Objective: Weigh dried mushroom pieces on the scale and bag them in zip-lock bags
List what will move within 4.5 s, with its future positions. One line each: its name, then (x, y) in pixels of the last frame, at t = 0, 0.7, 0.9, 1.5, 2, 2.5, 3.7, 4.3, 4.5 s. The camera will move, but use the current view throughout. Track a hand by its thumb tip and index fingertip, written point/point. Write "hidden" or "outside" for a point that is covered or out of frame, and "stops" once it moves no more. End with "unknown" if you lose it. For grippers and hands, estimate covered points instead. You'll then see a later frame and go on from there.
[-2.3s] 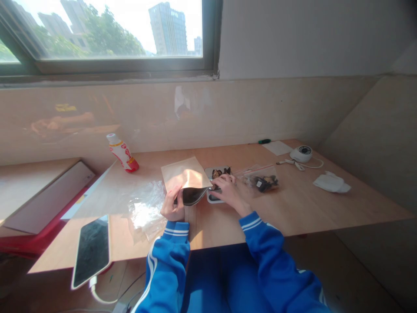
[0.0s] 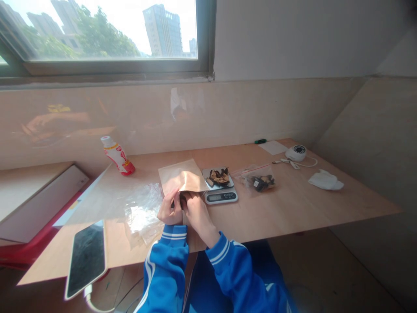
brown paper pouch: (182, 180) (182, 180) (182, 181) (182, 177) (178, 170) stops
clear zip-lock bag: hidden hidden hidden hidden hidden (154, 203) (197, 190) stops
bunch of dried mushroom pieces: (219, 177) (219, 177) (219, 177) (219, 177) (219, 177) (219, 177) (219, 176) (224, 170) (215, 175)
left hand: (177, 194)/(176, 189) (174, 194)/(174, 189) (174, 194)/(174, 190) (175, 190)/(174, 186) (166, 197)/(165, 187) (145, 201)/(145, 196) (192, 190)/(190, 191) (188, 195)/(186, 194) (186, 194)/(185, 194)
right hand: (184, 201)/(178, 194) (212, 184)/(211, 178) (211, 181)/(210, 181) (254, 204)/(251, 199) (256, 204)/(253, 200) (257, 203)/(253, 198) (225, 178)/(223, 173) (211, 175)/(203, 171) (213, 180)/(210, 169)

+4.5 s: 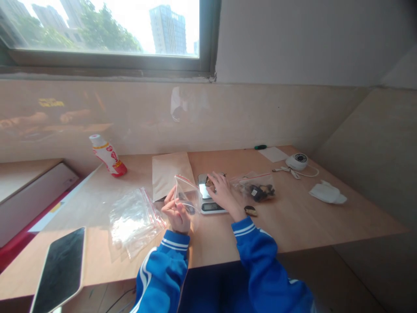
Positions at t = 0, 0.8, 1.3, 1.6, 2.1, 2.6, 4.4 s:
clear zip-lock bag: (188, 200) (187, 201) (188, 200) (189, 201) (188, 202) (188, 203) (204, 205)
bunch of dried mushroom pieces: (212, 183) (209, 183) (205, 183) (203, 181) (184, 195) (186, 199) (204, 214)
left hand: (179, 204)/(177, 203) (178, 204)/(175, 203) (180, 204)/(177, 202) (180, 203)/(179, 202) (179, 204)/(177, 203) (178, 205)/(176, 205) (186, 199)/(184, 191)
right hand: (209, 187)/(207, 175) (208, 185)/(200, 183) (209, 174)/(207, 172) (204, 169)/(205, 164) (182, 181)/(180, 177) (201, 180)/(201, 172) (221, 204)/(216, 200)

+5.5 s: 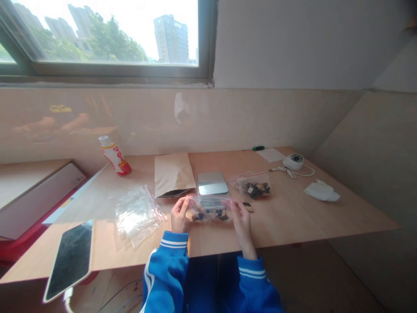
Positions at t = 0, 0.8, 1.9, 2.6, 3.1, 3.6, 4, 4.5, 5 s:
left hand: (188, 198)/(191, 197) (192, 200)/(191, 200) (197, 203)/(195, 202) (196, 202)/(195, 202) (194, 201)/(193, 201) (194, 202)/(193, 205) (197, 203)/(196, 201) (197, 204)/(195, 204) (200, 206)/(199, 206)
right hand: (230, 201)/(227, 201) (234, 201)/(233, 201) (230, 202)/(229, 201) (231, 204)/(231, 203) (232, 205)/(229, 203) (233, 203)/(231, 204) (227, 203)/(226, 200) (227, 203)/(225, 203) (222, 205)/(221, 205)

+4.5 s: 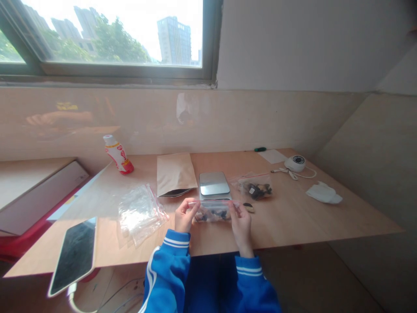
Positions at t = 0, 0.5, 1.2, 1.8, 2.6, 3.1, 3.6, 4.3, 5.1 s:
clear zip-lock bag: (212, 210) (212, 212) (211, 213) (211, 213) (208, 213) (207, 212) (230, 200) (254, 187) (254, 187)
bunch of dried mushroom pieces: (212, 215) (212, 215) (211, 217) (211, 217) (209, 216) (207, 216) (230, 203) (254, 189) (254, 189)
curved dried mushroom strip: (249, 208) (249, 208) (249, 208) (249, 208) (249, 208) (249, 208) (249, 208) (246, 207) (218, 182)
left hand: (199, 203)/(196, 203) (202, 205)/(201, 206) (205, 208)/(206, 208) (208, 210)/(208, 209) (207, 209)/(208, 209) (202, 205)/(205, 205) (198, 202)/(203, 204) (187, 199)/(187, 192) (175, 187)/(178, 183)
right hand: (229, 203)/(227, 203) (224, 205)/(223, 205) (220, 208)/(216, 206) (218, 209)/(215, 204) (212, 209)/(214, 202) (215, 204)/(220, 199) unknown

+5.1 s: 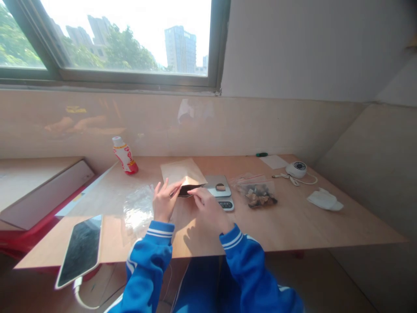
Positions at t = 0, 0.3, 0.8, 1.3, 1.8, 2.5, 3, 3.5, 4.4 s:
left hand: (179, 188)/(182, 184) (180, 188)/(181, 184) (184, 196)/(183, 191) (179, 189)/(178, 186) (178, 191)/(177, 187) (177, 194)/(177, 190) stops
right hand: (198, 194)/(189, 192) (188, 202)/(181, 204) (186, 197)/(181, 199) (212, 199)/(206, 196) (219, 192)/(213, 189) (198, 203)/(190, 202) (182, 199)/(173, 192) (188, 207)/(182, 206) (198, 214)/(189, 210)

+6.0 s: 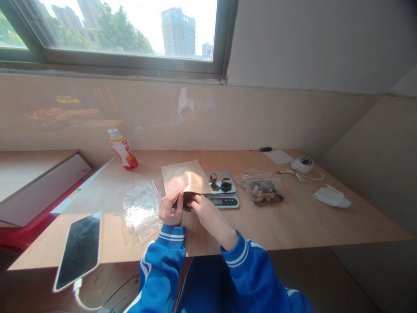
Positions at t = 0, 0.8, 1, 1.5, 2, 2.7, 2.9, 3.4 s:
left hand: (180, 194)/(181, 191) (173, 192)/(172, 189) (173, 192)/(172, 189) (178, 194)/(178, 189) stops

